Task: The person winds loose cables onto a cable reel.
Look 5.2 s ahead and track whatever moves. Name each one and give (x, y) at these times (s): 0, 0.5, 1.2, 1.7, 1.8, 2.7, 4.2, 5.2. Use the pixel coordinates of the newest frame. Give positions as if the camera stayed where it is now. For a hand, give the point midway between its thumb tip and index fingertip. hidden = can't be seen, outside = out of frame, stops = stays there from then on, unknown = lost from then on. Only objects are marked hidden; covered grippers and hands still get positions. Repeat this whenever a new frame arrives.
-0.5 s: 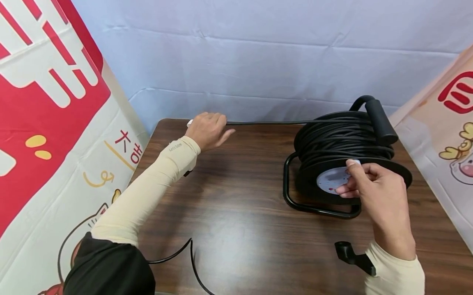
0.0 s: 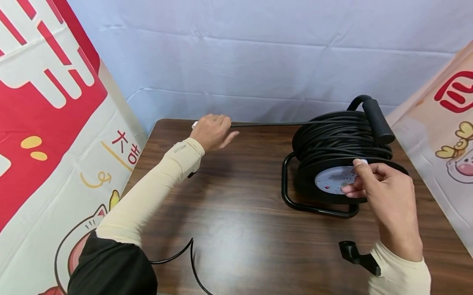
black cable with white plug: (260, 124) (263, 126) (268, 132) (273, 134) (274, 134) (284, 137) (299, 144) (307, 143)
left hand: (236, 131) (240, 133) (251, 138) (260, 140) (262, 139) (279, 143) (302, 150) (308, 146)
right hand: (358, 167) (365, 168) (378, 171) (386, 173) (388, 173) (396, 181) (390, 193) (385, 197)

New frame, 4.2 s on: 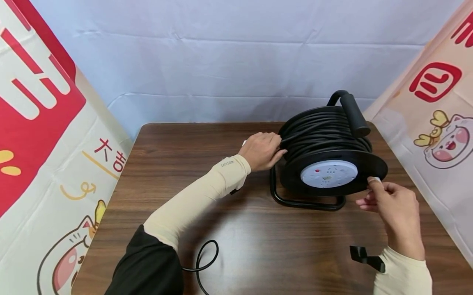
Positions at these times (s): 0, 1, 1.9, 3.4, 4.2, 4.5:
black cable reel: (327, 153) (326, 154) (326, 154) (323, 154) (322, 145) (328, 139)
black cable with white plug: (283, 142) (290, 140) (286, 140) (279, 153) (281, 148) (287, 143)
left hand: (286, 147) (291, 143) (288, 143) (294, 152) (298, 145) (305, 137)
right hand: (372, 184) (367, 188) (382, 183) (356, 108) (356, 99) (363, 89)

